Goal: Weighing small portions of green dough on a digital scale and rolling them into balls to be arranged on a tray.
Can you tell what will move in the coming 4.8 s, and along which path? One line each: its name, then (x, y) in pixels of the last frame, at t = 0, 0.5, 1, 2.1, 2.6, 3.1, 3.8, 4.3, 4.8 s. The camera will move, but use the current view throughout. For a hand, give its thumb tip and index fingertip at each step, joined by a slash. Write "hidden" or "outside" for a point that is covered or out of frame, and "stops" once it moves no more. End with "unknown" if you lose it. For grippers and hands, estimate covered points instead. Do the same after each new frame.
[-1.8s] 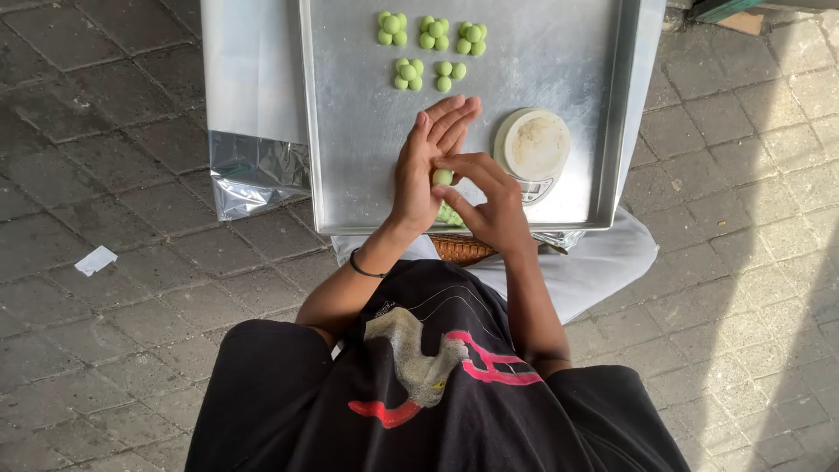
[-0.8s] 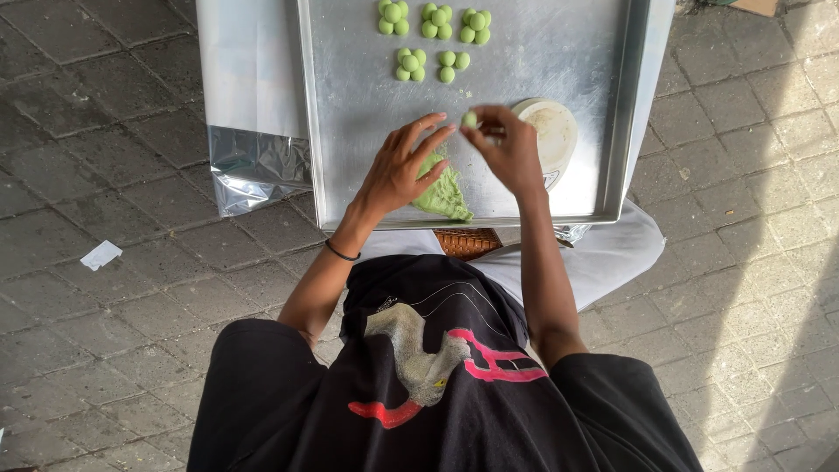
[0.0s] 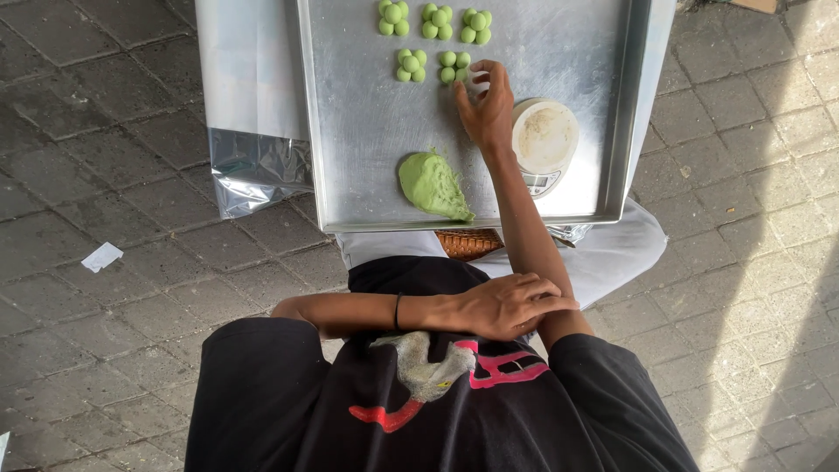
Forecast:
left hand: (540, 314)/(575, 302) (551, 322)/(593, 282) (575, 333)/(623, 294) (619, 296)/(656, 249) (606, 316)/(654, 278) (605, 345)/(659, 318) (521, 305)/(562, 265) (407, 161)/(398, 129) (395, 171)/(407, 128)
right hand: (457, 87)/(475, 67) (495, 54)/(505, 38) (550, 34)/(563, 21) (608, 25)/(616, 16) (600, 32)/(607, 23) (603, 35)/(610, 26) (538, 80)/(543, 73) (423, 182)/(431, 163) (425, 180)/(431, 167)

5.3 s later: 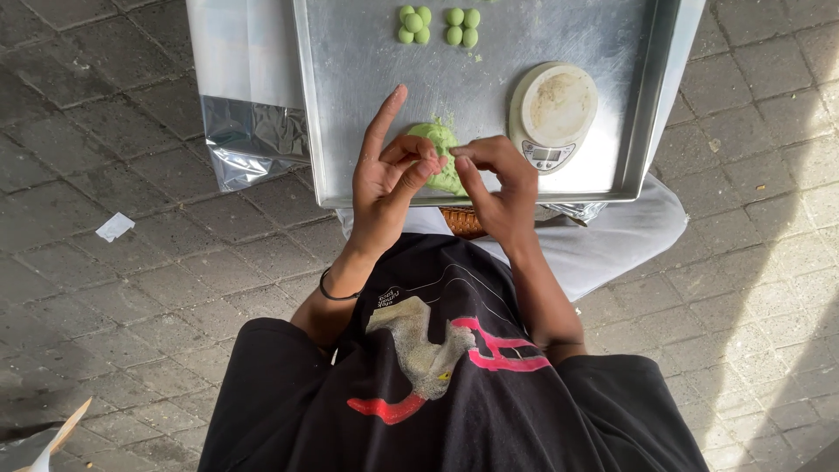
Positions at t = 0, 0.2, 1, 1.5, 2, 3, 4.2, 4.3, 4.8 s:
left hand: (430, 162)/(395, 90) (444, 166)/(404, 96) (472, 174)/(433, 107) (511, 197)/(517, 169) (499, 181)/(507, 185) (450, 186)/(422, 118) (452, 180)/(425, 118) (452, 180)/(425, 118) (448, 187)/(428, 120)
right hand: (458, 159)/(456, 150) (462, 169)/(460, 160) (496, 158)/(500, 157) (512, 179)/(508, 180) (496, 186)/(501, 189) (435, 158)/(436, 136) (552, 107)/(581, 86) (554, 103)/(567, 99) (440, 162)/(439, 151)

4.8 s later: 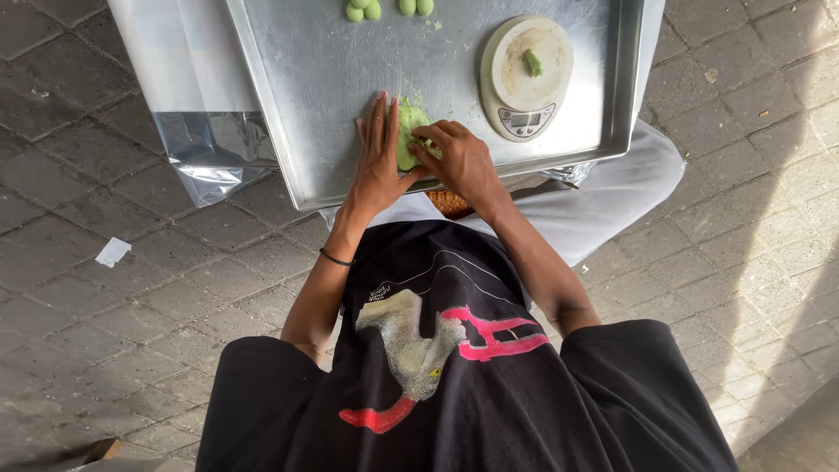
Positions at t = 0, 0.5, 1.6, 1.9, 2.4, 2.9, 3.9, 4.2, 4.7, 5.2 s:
right hand: (417, 146)/(415, 134) (422, 159)/(427, 148) (525, 68)/(549, 59) (536, 79)/(536, 74) (423, 155)/(423, 139) (428, 157)/(432, 153) (573, 54)/(585, 44) (570, 56)/(582, 46) (553, 62)/(555, 59) (437, 155)/(433, 146)

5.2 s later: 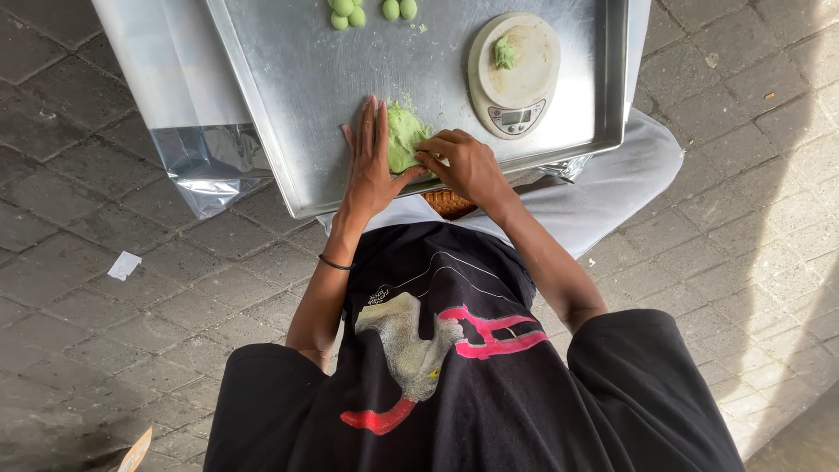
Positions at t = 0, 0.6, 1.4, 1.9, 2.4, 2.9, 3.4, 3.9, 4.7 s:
small green dough portion: (505, 51) (505, 51) (505, 51) (506, 54) (452, 134) (450, 160) (429, 157) (432, 143) (452, 133)
left hand: (428, 166)/(385, 102) (419, 166)/(386, 101) (432, 170)/(383, 104) (434, 170)/(383, 103) (440, 154)/(440, 115) (442, 158)/(440, 145) (443, 159)/(432, 126) (433, 125)/(422, 130) (455, 143)/(453, 118)
right hand: (424, 156)/(420, 148) (412, 158)/(411, 136) (496, 92)/(495, 88) (501, 71)/(521, 55) (450, 143)/(454, 133) (450, 156)/(444, 135) (441, 143)/(437, 122) (434, 131)/(431, 113) (460, 105)/(461, 103)

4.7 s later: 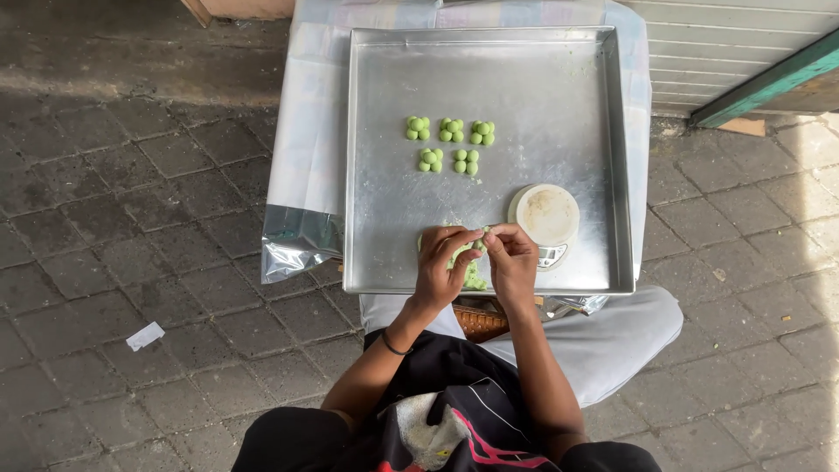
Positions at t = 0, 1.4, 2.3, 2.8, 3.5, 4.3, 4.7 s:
small green dough portion: (481, 239) (501, 236) (493, 233) (496, 241) (492, 243) (502, 246) (497, 235)
left hand: (481, 249)/(483, 231) (496, 230)/(495, 229) (496, 239)/(491, 224) (493, 230)/(486, 213) (504, 249)/(491, 233) (501, 247)/(503, 235) (505, 238)/(497, 224)
right hand: (489, 234)/(490, 235) (510, 236)/(499, 232) (495, 242)/(495, 230) (491, 244)/(497, 243) (495, 244)/(492, 237) (512, 236)/(505, 240) (499, 241)/(497, 231)

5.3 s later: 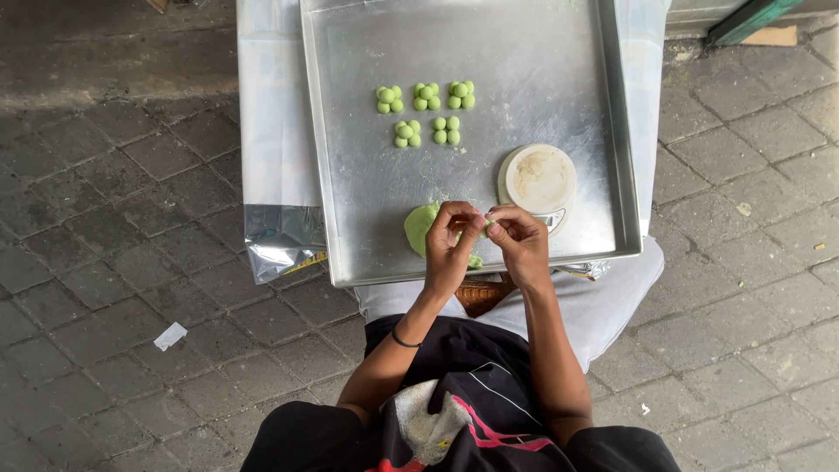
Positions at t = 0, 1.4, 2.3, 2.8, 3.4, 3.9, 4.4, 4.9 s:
small green dough portion: (489, 224) (474, 224) (483, 225) (471, 222) (480, 216) (480, 230) (486, 223) (477, 227)
right hand: (486, 224)/(491, 218) (485, 230)/(476, 219) (498, 219)/(490, 220) (479, 223)/(481, 227) (491, 225)/(486, 213) (486, 235)/(492, 234) (509, 221)/(498, 221) (483, 229)/(487, 230)

